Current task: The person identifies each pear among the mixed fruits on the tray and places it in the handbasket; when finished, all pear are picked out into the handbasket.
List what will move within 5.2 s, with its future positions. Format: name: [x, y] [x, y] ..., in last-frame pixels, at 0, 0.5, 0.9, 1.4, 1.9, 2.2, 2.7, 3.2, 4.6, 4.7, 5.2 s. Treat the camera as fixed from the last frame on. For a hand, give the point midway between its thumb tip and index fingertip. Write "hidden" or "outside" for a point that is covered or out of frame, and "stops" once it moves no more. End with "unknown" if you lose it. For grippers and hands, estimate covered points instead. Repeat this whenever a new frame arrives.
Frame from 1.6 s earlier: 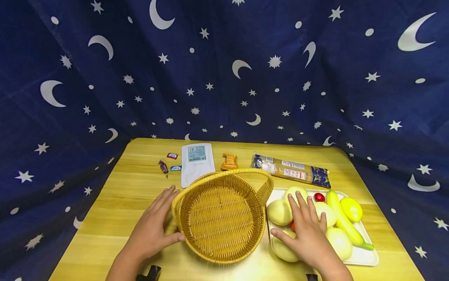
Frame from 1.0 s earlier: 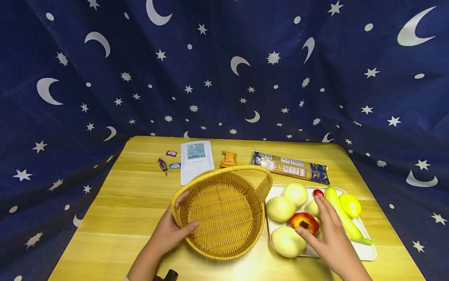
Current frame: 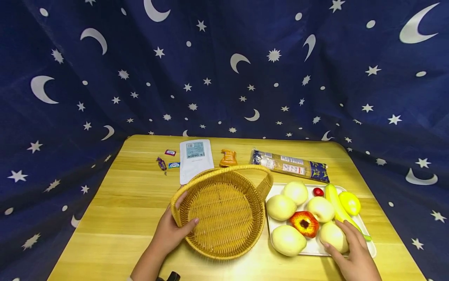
pale yellow pear: [333, 237] [328, 223] [269, 205] [214, 195] [200, 192] [198, 197] stops
pale yellow pear: [320, 210] [320, 210] [320, 210] [320, 210] [320, 210] [320, 210] [320, 210] [320, 210] [325, 211] [324, 209] [296, 209]
right hand: [339, 234] [334, 220] [274, 206] [216, 195] [201, 195] [198, 197] [205, 191] [261, 216] [333, 207] [332, 205] [301, 209]

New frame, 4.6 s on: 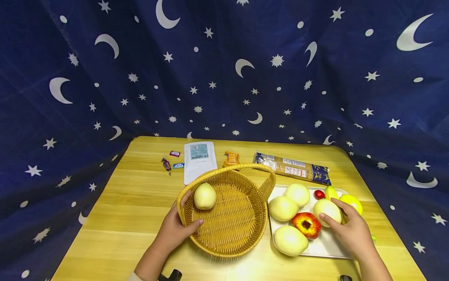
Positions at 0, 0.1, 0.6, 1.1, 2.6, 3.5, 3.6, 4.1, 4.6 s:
pale yellow pear: [327, 212] [326, 210] [298, 209] [243, 216] [205, 229] [221, 225] stops
right hand: [335, 208] [334, 206] [303, 208] [245, 213] [208, 215] [292, 195] [304, 190] [310, 193] [304, 194]

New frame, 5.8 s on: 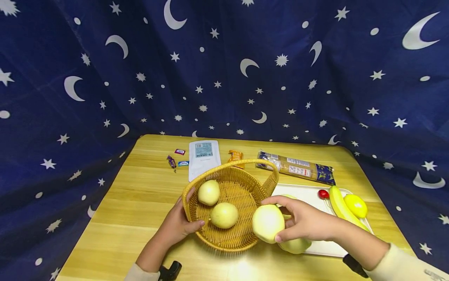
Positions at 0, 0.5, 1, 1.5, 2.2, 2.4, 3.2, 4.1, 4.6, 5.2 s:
pale yellow pear: [268, 223] [235, 224] [234, 228] [231, 229] [233, 226] stops
pale yellow pear: [287, 205] [287, 205] [287, 205] [287, 205] [287, 205] [287, 205] [287, 205] [288, 206] [299, 206] [247, 207]
right hand: [275, 223] [239, 227] [236, 232] [233, 232] [256, 212] [272, 211] [307, 198] [293, 205] [303, 205] [252, 206]

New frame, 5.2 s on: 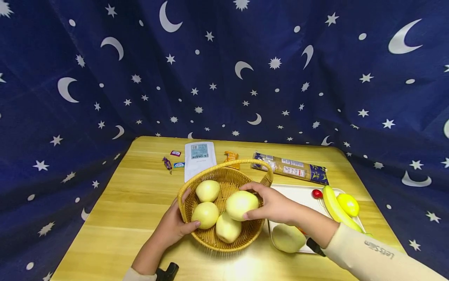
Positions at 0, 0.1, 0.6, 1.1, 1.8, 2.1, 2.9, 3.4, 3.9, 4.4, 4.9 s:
pale yellow pear: [242, 205] [233, 204] [227, 192] [228, 198] stops
pale yellow pear: [288, 238] [288, 238] [288, 238] [288, 238] [288, 238] [288, 238] [290, 237] [291, 235] [283, 213] [249, 213] [246, 209]
right hand: [247, 206] [237, 203] [231, 192] [233, 198] [242, 190] [258, 201] [291, 235] [296, 234] [286, 213] [252, 211] [249, 211]

